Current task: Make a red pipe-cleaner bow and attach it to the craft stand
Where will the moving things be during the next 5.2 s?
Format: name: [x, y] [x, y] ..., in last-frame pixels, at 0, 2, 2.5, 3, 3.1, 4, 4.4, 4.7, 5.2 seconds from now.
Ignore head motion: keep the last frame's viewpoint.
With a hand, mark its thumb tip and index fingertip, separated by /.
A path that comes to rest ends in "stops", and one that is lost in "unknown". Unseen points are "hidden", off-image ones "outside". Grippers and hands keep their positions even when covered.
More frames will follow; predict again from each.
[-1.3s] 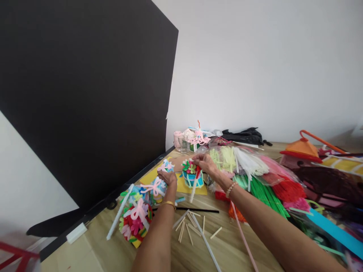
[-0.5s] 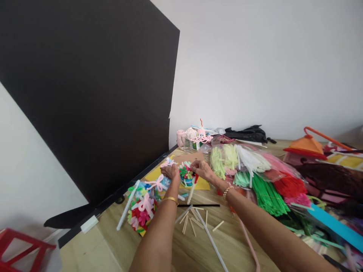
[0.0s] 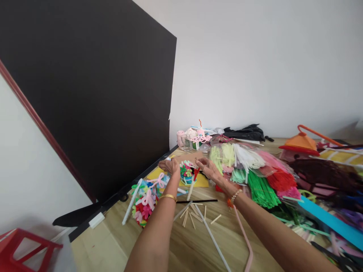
pink pipe cleaner: [243, 230] [243, 230] [245, 230] [249, 229] [250, 229] [253, 232] [251, 235] [252, 235] [251, 226]
left hand: [170, 155]/[166, 155] [150, 217]/[136, 211] [223, 196]/[226, 201] [227, 190]/[229, 196] [227, 190]/[229, 198] [257, 216]/[254, 221] [251, 212]/[251, 221] [253, 212]/[252, 221] [252, 212]/[248, 216]
right hand: [196, 163]/[196, 160] [217, 238]/[221, 256] [251, 216]/[249, 233] unknown

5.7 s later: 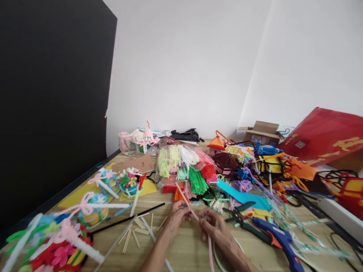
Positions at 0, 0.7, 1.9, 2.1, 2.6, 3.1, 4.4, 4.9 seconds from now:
pink pipe cleaner: [200, 221] [191, 221] [193, 225] [192, 223] [193, 228] [192, 227] [193, 240] [189, 239]
left hand: [194, 207]/[190, 208] [192, 205]/[191, 209] [192, 206]/[192, 210] [193, 206]/[191, 210] [193, 207]/[191, 209] [192, 208]/[190, 205] [148, 220]/[151, 221] [135, 231]/[144, 230]
right hand: [199, 218]/[199, 219] [194, 233]/[196, 239] [213, 214]/[212, 220] [214, 212]/[215, 223] [211, 210]/[214, 225] [211, 206]/[212, 221] [208, 216]/[208, 219] [190, 244]/[187, 247]

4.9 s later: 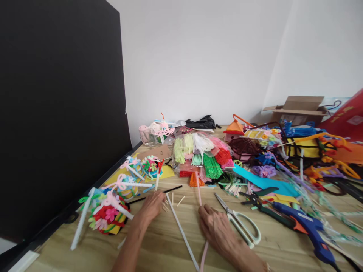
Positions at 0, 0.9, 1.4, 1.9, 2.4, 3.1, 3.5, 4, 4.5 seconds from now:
pink pipe cleaner: [202, 214] [188, 215] [195, 210] [200, 211] [206, 212] [206, 212] [206, 212] [206, 212] [201, 205]
white pipe cleaner: [182, 232] [182, 232] [195, 228] [200, 223] [207, 217] [207, 217] [207, 217] [207, 217] [204, 212]
short wooden stick: hidden hidden hidden hidden [185, 207] [196, 205] [199, 195] [185, 193] [188, 193]
left hand: [157, 204]/[165, 204] [160, 209]/[169, 210] [161, 207]/[167, 208] [163, 205]/[169, 207] [183, 209]/[186, 208] [199, 204]/[199, 210] [203, 195]/[199, 200] [187, 192]/[187, 190] [191, 193]/[190, 192]
right hand: [203, 217]/[201, 220] [184, 228]/[184, 225] [193, 225]/[190, 223] unknown

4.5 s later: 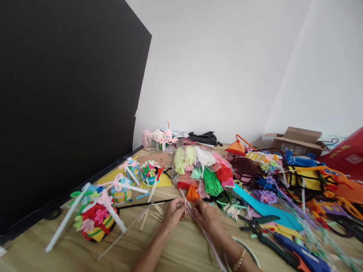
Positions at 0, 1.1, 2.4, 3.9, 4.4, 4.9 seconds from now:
pink pipe cleaner: [199, 222] [205, 207] [204, 213] [211, 203] [201, 212] [196, 201]
white pipe cleaner: [202, 229] [209, 214] [208, 217] [212, 205] [204, 213] [197, 203]
short wooden stick: [185, 206] [184, 204] [178, 201] [162, 199] [174, 200] [167, 198]
left hand: [188, 206]/[187, 206] [187, 203]/[185, 204] [182, 199]/[180, 199] [167, 196]/[165, 197] [178, 197]/[178, 195] [172, 195]/[173, 191]
right hand: [195, 207]/[196, 211] [200, 201]/[199, 206] [193, 206]/[195, 208] [204, 197]/[204, 201] [203, 211]/[196, 206] [190, 197]/[191, 191]

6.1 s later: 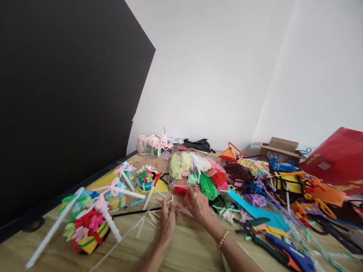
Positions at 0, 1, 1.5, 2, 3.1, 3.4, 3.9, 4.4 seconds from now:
white pipe cleaner: [190, 215] [198, 213] stops
short wooden stick: [172, 200] [185, 211] [192, 216] [193, 215] [208, 192] [215, 184] [209, 188] [208, 190]
orange pipe cleaner: hidden hidden [196, 203] [198, 205] [249, 217] [217, 182] [214, 184] [214, 183]
left hand: [175, 200]/[174, 198] [195, 220]/[198, 227] [194, 220]/[198, 226] [193, 220]/[197, 225] [214, 190]/[213, 188] [222, 184]/[222, 185] [213, 178]/[214, 188] [213, 181]/[212, 189]
right hand: [184, 199]/[186, 194] [189, 203]/[189, 198] [202, 205]/[207, 214] [205, 203]/[206, 213] [220, 184]/[218, 188] [222, 182]/[222, 191] [217, 182]/[220, 193] [215, 184]/[212, 187]

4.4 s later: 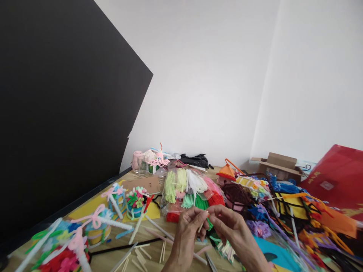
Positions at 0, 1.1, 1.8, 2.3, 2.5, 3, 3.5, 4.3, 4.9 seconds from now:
short wooden stick: [202, 224] [214, 227] [225, 229] [221, 227] [218, 226] [219, 224] hidden hidden [217, 232]
orange pipe cleaner: [208, 215] [216, 222] [227, 224] [222, 223] [220, 222] [221, 221] [219, 223] [217, 225] [220, 230]
left hand: [206, 212]/[207, 221] [217, 220]/[211, 224] [228, 226]/[226, 228] [224, 220]/[217, 225] [222, 216]/[212, 220] [220, 222]/[218, 224] [222, 228]/[226, 231] [217, 226]/[223, 232] [221, 230]/[218, 236]
right hand: [209, 216]/[206, 219] [220, 226]/[220, 228] [230, 230]/[223, 227] [225, 226]/[223, 231] [222, 226]/[222, 234] [223, 223]/[227, 237] [219, 223]/[227, 237] [222, 226]/[226, 241] [224, 233]/[226, 245]

